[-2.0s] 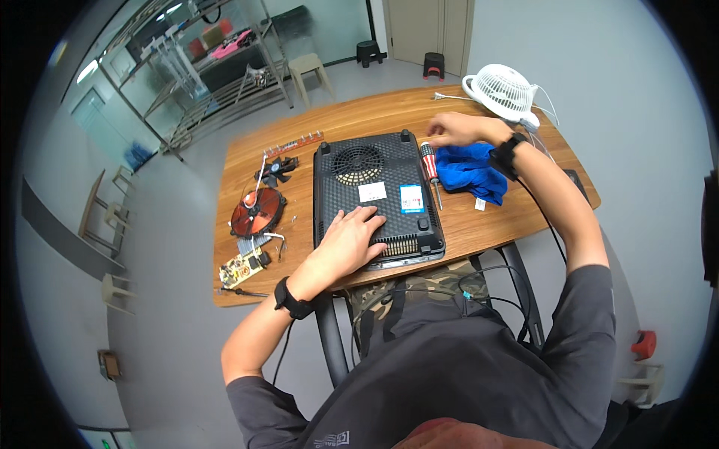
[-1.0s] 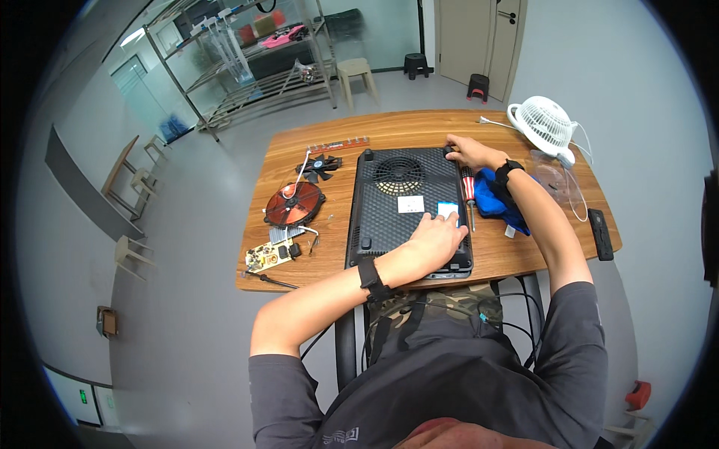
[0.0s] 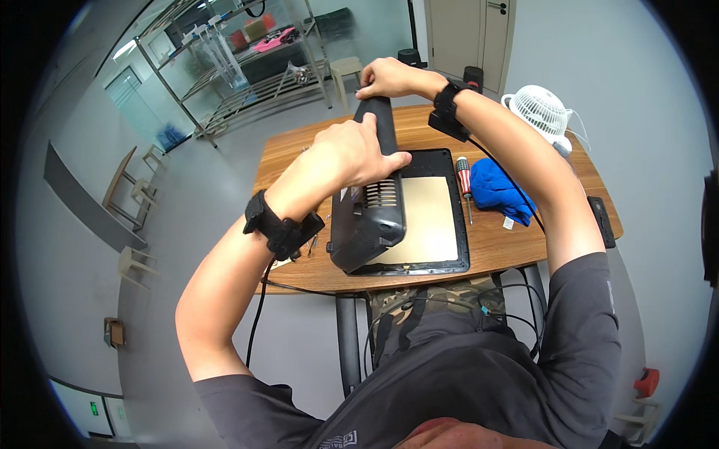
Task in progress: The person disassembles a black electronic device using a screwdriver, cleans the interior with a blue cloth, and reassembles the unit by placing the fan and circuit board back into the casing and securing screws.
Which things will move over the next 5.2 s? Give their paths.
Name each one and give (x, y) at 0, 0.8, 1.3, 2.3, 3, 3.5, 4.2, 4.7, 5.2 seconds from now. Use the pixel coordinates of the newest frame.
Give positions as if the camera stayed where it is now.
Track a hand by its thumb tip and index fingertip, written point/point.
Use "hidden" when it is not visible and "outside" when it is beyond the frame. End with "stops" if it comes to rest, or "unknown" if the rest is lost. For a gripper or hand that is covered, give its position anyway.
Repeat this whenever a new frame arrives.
black plastic casing shell: (368, 196) (305, 191) (308, 191) (406, 211) stops
left hand: (405, 158)/(361, 129) (270, 165)/(268, 143) (233, 182)/(234, 168) (349, 216)/(342, 208) (355, 210)/(347, 219) (356, 215)/(344, 213) (354, 211)/(346, 221) (348, 214)/(339, 212) (343, 216)/(332, 210)
right hand: (357, 98)/(366, 87) (358, 154)/(363, 149) (355, 176)/(375, 191) (452, 193)/(469, 199) (457, 189)/(471, 196) (458, 188)/(469, 197) (458, 190)/(470, 198) (455, 190)/(470, 199) (448, 189)/(460, 196)

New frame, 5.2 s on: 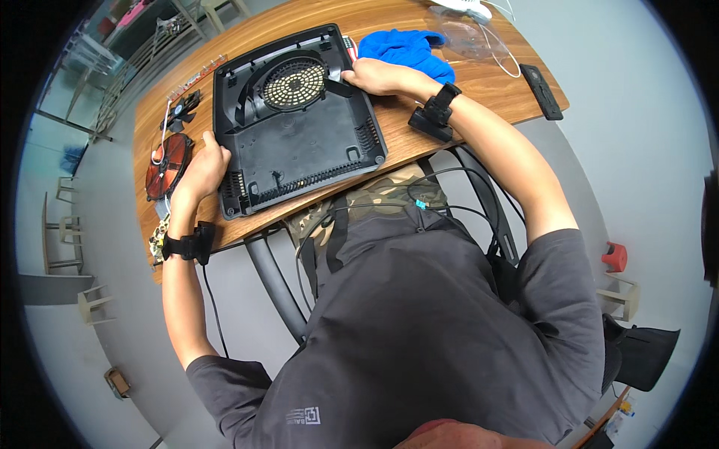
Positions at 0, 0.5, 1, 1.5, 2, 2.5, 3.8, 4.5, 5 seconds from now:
round copper induction coil: (167, 167) (167, 167) (167, 167) (167, 167) (167, 167) (167, 167) (167, 169) (179, 153) (176, 114)
circuit board with heatsink: (160, 236) (160, 236) (160, 236) (160, 236) (160, 236) (169, 226) (178, 223) (187, 214) (178, 188)
left hand: (224, 147)/(212, 146) (229, 146)/(218, 145) (231, 154)/(218, 153) (235, 152)/(219, 145) (224, 150)/(212, 152) (161, 209)/(149, 211) (184, 244)/(168, 227) (188, 239)/(171, 224) (185, 214)/(166, 196)
right hand: (339, 75)/(358, 81) (343, 76)/(361, 81) (342, 74)/(360, 80) (348, 73)/(358, 76) (345, 71)/(365, 76) (295, 54)/(329, 44) (191, 172)/(204, 161) (191, 126)/(194, 131) (198, 83)/(205, 84)

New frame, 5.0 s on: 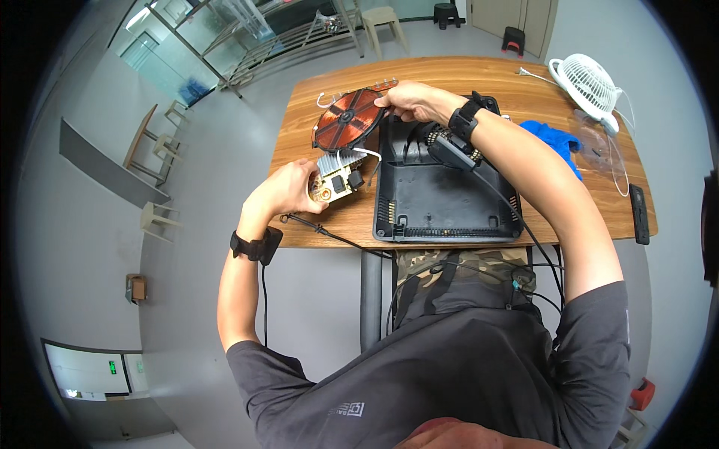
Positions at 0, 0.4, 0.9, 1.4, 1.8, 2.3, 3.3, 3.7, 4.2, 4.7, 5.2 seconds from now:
round copper induction coil: (348, 118) (374, 110) (401, 86) (451, 96) (454, 101) (458, 126) (454, 132) (447, 132) (444, 138) (443, 139) (448, 144)
circuit board with heatsink: (334, 183) (352, 177) (371, 158) (418, 171) (430, 180) (443, 195) (439, 197) (436, 197) stops
left hand: (321, 205)/(309, 181) (340, 198)/(328, 173) (362, 180)/(349, 153) (404, 191)/(395, 165) (414, 198)/(410, 167) (426, 207)/(427, 176) (427, 212)/(429, 179) (419, 200)/(422, 179) (397, 191)/(407, 186) (377, 191)/(391, 185) (382, 201)/(387, 192)
right hand: (374, 101)/(382, 105) (402, 89)/(408, 97) (436, 68)/(441, 78) (488, 84)/(493, 94) (494, 90)/(497, 98) (493, 112)/(495, 118) (487, 118)/(491, 123) (479, 116)/(483, 123) (472, 125)/(478, 134) (473, 127)/(482, 125) (466, 182)/(480, 179)

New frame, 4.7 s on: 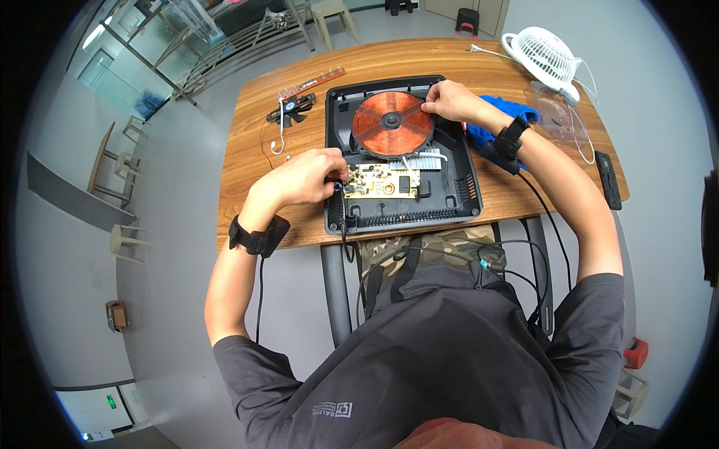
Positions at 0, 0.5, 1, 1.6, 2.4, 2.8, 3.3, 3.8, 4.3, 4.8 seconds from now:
stars-and-stripes handled screwdriver: (461, 113) (461, 113) (461, 113) (461, 113) (461, 113) (461, 113) (461, 113) (462, 113) (462, 108) (476, 64)
left hand: (327, 185)/(341, 176) (334, 194)/(338, 184) (339, 190)/(343, 182) (351, 186)/(356, 179) (350, 191)/(358, 183) (348, 195)/(352, 187) (335, 183)/(344, 177) (326, 176)/(328, 168) (289, 175)/(291, 171) (293, 169)/(293, 165)
right hand: (423, 108)/(433, 105) (418, 164)/(433, 159) (423, 200)/(426, 189) (438, 196)/(440, 189) (439, 196)/(445, 188) (444, 190)/(446, 184) (505, 121)/(513, 121) (454, 115)/(469, 111) (456, 110)/(469, 113) (467, 47)/(484, 60)

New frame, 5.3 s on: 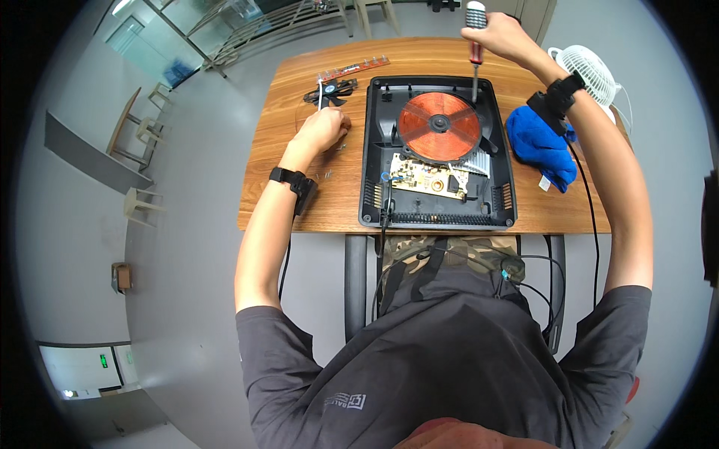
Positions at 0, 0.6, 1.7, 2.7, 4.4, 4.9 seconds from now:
stars-and-stripes handled screwdriver: (475, 48) (408, 67) (390, 74) (392, 74) (392, 71) (393, 67)
small metal screw: hidden hidden (365, 130) (387, 134) (389, 126) (390, 127)
left hand: (343, 129)/(345, 125) (342, 130)/(340, 129) (358, 133)/(357, 131) (381, 133)/(383, 132) (384, 126)/(382, 114) (386, 129)/(386, 110)
right hand: (462, 32)/(476, 46) (391, 53)/(409, 51) (377, 66)/(394, 57) (379, 67)/(391, 52) (380, 64)/(387, 50) (376, 58)/(387, 48)

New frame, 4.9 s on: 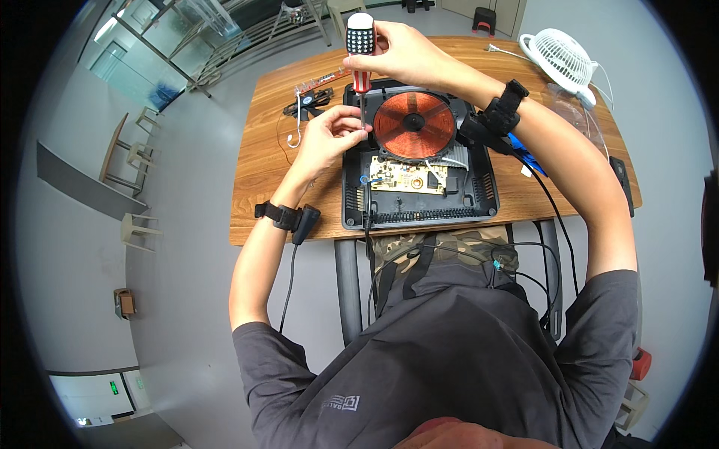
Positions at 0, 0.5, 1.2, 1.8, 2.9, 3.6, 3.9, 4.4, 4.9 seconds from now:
stars-and-stripes handled screwdriver: (361, 72) (364, 73) (376, 68) (388, 66) (370, 85) (369, 92) (365, 105) (367, 105) (365, 115)
left hand: (363, 132)/(362, 114) (365, 134)/(365, 116) (383, 154)/(371, 123) (359, 179)/(371, 159) (365, 191)/(369, 178) (367, 191)/(373, 180) (367, 192)/(372, 180) (367, 199)/(371, 190) (366, 199)/(374, 188)
right hand: (345, 65)/(355, 55) (347, 66)/(359, 55) (364, 56)/(370, 47) (378, 50)/(382, 47) (357, 71)/(362, 68) (355, 79)/(361, 79) (353, 94)/(350, 86) (356, 93)/(354, 82) (353, 112)/(354, 97)

